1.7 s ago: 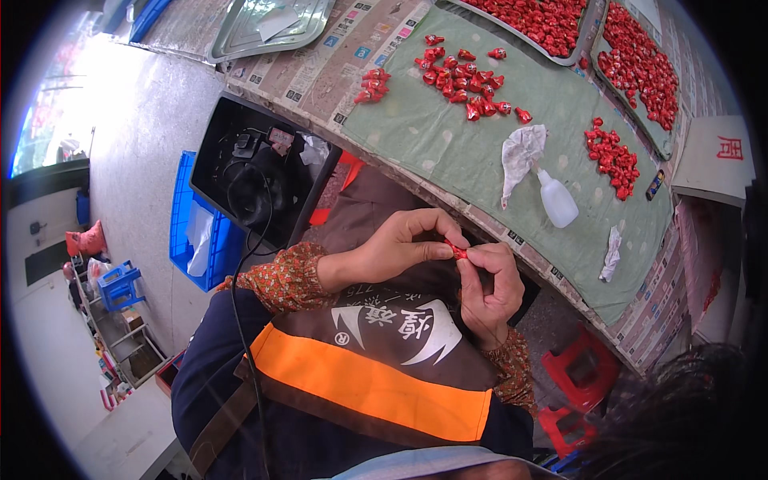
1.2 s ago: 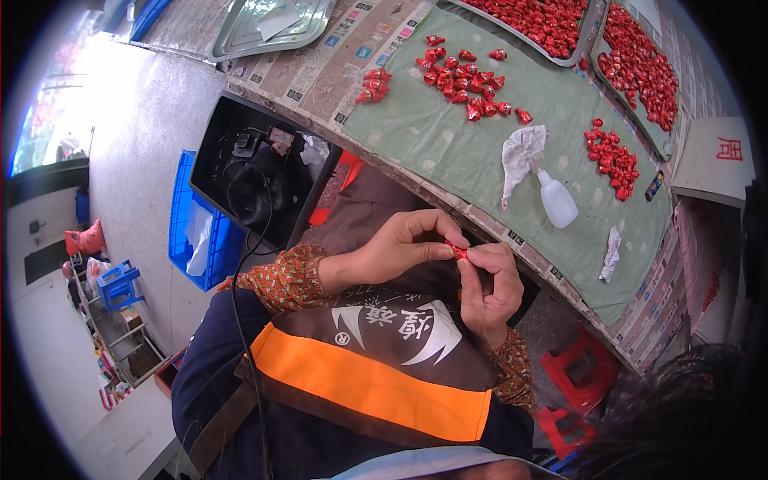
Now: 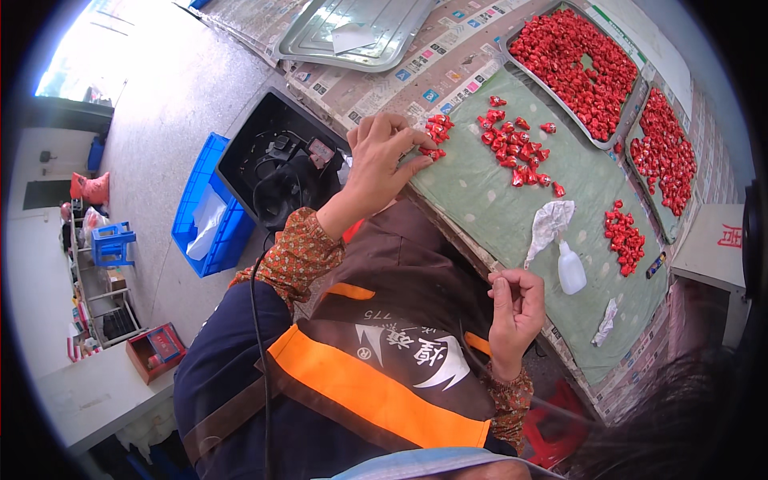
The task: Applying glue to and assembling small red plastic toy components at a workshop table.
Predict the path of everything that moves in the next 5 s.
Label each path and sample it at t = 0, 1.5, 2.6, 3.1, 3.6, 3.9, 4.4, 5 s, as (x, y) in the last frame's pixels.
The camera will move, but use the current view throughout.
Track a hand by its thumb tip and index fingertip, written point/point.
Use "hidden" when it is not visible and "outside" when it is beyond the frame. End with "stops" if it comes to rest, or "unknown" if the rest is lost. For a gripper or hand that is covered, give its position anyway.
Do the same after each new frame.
white plastic glue bottle: (570, 270) (561, 303) (522, 304) (519, 299) (511, 298) (516, 305) (505, 341) (496, 338)
red cone-shaped plastic toy part: (518, 178) (516, 244) (489, 296) (487, 299) (490, 292) (478, 279) stops
left hand: (428, 163)/(428, 147) (508, 233)/(515, 242) (486, 307)/(504, 278) (481, 305)/(491, 292) (481, 289)/(489, 285) (472, 266)/(484, 275) (470, 255)/(484, 269) (469, 257)/(482, 270)
right hand: (501, 279)/(505, 275) (553, 304)/(564, 288) (502, 305)/(535, 282) (498, 297)/(527, 275) (491, 296)/(521, 276) (501, 307)/(529, 285) (485, 334)/(518, 317) (480, 332)/(503, 315)

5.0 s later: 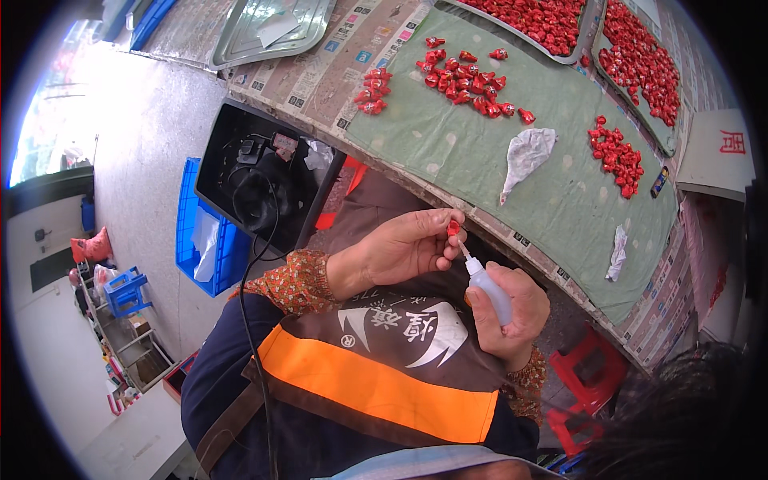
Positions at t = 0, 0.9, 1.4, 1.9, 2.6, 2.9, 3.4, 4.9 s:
white plastic glue bottle: (490, 294) (485, 290) (487, 288) (486, 290) (485, 291) (489, 289) (549, 223) (556, 209)
red cone-shaped plastic toy part: (452, 228) (454, 232) (454, 232) (453, 231) (451, 228) (450, 226) (453, 218) (464, 212)
left hand: (443, 210)/(461, 221) (443, 217)/(462, 223) (441, 216)/(457, 223) (440, 216)/(452, 218) (442, 225)/(449, 215) (443, 227)/(447, 214) (445, 216)/(451, 208) (449, 195)/(468, 209)
right hand: (471, 290)/(492, 266) (467, 285)/(487, 265) (470, 281)/(490, 262) (470, 281)/(490, 263) (469, 283)/(489, 265) (471, 285)/(492, 266) (543, 219)/(554, 203) (598, 171)/(602, 163)

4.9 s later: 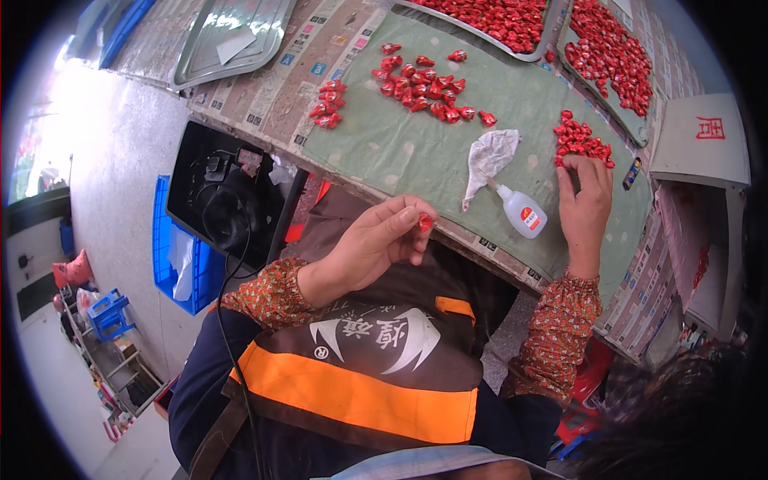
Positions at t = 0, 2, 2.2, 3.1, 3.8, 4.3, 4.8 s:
red cone-shaped plastic toy part: (426, 222) (433, 252) (432, 256) (430, 263) (430, 269) (426, 261) (424, 268)
small red plastic toy cap: (560, 162) (438, 253) (437, 256) (435, 264) (435, 271) stops
left hand: (410, 207)/(430, 218) (420, 248)/(424, 243) (423, 253)/(424, 248) (424, 263)/(424, 254) (425, 271)/(422, 259) (418, 262)/(426, 250) (418, 267)/(420, 259)
right hand: (566, 168)/(570, 161) (441, 260)/(449, 250) (439, 261)/(444, 254) (435, 269)/(439, 262) (435, 273)/(439, 267) (434, 270)/(439, 267) (429, 273)/(437, 270)

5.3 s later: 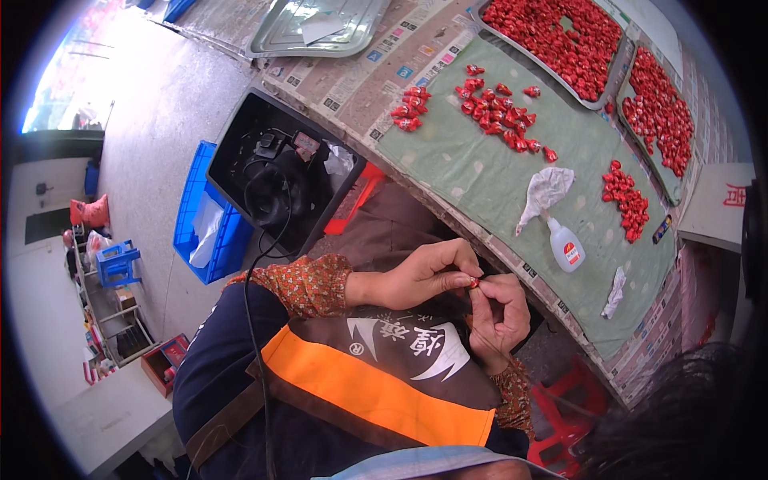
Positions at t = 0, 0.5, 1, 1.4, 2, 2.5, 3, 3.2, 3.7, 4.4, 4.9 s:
red cone-shaped plastic toy part: (473, 282) (471, 270) (464, 252) (463, 252) (467, 252) (463, 244) (463, 245) (461, 241) (450, 178) (415, 134) (415, 134)
small red plastic toy cap: (476, 284) (475, 273) (468, 254) (467, 255) (471, 253) (468, 251) (467, 248) (465, 244) (455, 184) (419, 144) (419, 144)
left hand: (469, 280)/(471, 275) (465, 269)/(469, 264) (457, 251)/(466, 246) (455, 250)/(464, 245) (457, 250)/(466, 244) (457, 227)/(450, 230) (458, 229)/(446, 234) (455, 229)/(446, 235) (445, 182)/(439, 177) (383, 111)/(385, 100) (384, 110)/(389, 96)
right hand: (475, 287)/(483, 286) (475, 276)/(484, 274) (469, 257)/(477, 256) (467, 256)/(475, 256) (470, 258)/(480, 256) (469, 253)/(474, 243) (465, 253)/(468, 247) (464, 251)/(468, 246) (468, 219)/(471, 208) (487, 238)/(488, 230) (485, 239)/(487, 233)

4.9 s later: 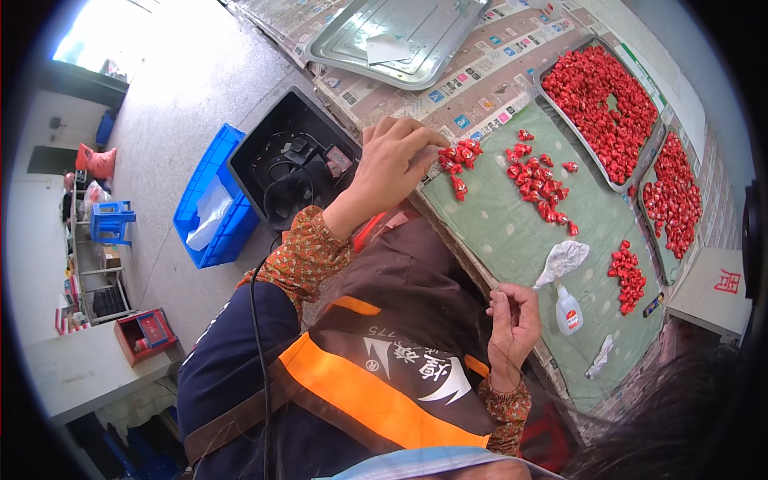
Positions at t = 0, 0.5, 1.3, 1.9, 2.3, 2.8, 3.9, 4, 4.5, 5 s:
assembled red plastic toy piece: (445, 151) (451, 152) (449, 150) (468, 214) (469, 227) (469, 205) (437, 164) stops
left hand: (434, 155)/(441, 143) (445, 159)/(447, 143) (451, 157)/(451, 142) (460, 219)/(464, 200) (460, 236)/(461, 220) (465, 208)/(470, 197) (472, 207)/(486, 208) (469, 206)/(484, 209) (456, 204)/(471, 204) (452, 202)/(468, 202)
right hand: (500, 294)/(502, 288) (500, 293)/(502, 290) (499, 292)/(500, 288) (481, 232)/(489, 214) (479, 232)/(476, 227) (488, 233)/(493, 217) (668, 366)/(671, 362) (676, 366)/(679, 363) (689, 342)/(692, 340) (685, 347)/(691, 343)

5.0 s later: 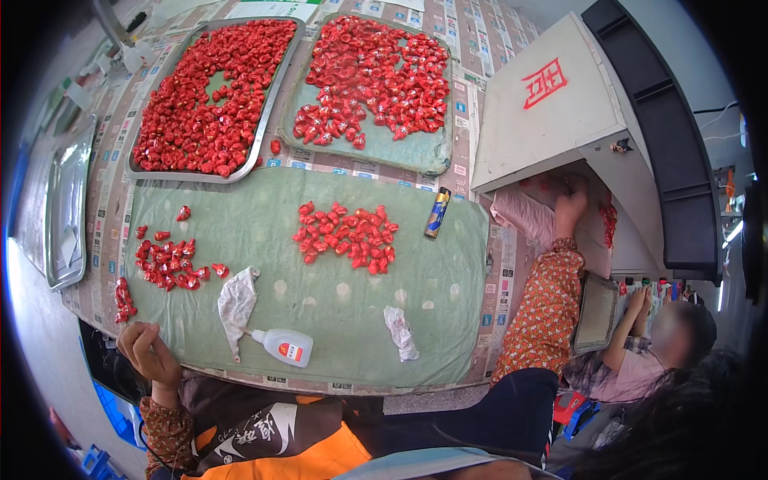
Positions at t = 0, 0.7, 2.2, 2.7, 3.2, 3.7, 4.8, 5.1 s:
small bunch of red plastic toy pieces: hidden (560, 189) (543, 213) (421, 316) (304, 423) (287, 416) stops
left hand: (150, 332)/(151, 327) (151, 330)/(153, 326) (150, 329)/(152, 325) (206, 393)/(203, 370) (297, 425)/(293, 411) (273, 415)/(280, 425) (279, 415)/(284, 416) (274, 421)/(285, 425)
right hand: (564, 181)/(567, 172) (553, 186)/(560, 182) (539, 211)/(546, 205) (422, 319)/(424, 299) (305, 424)/(287, 413) (290, 410)/(294, 414) (289, 409)/(295, 415) (297, 407)/(295, 420)

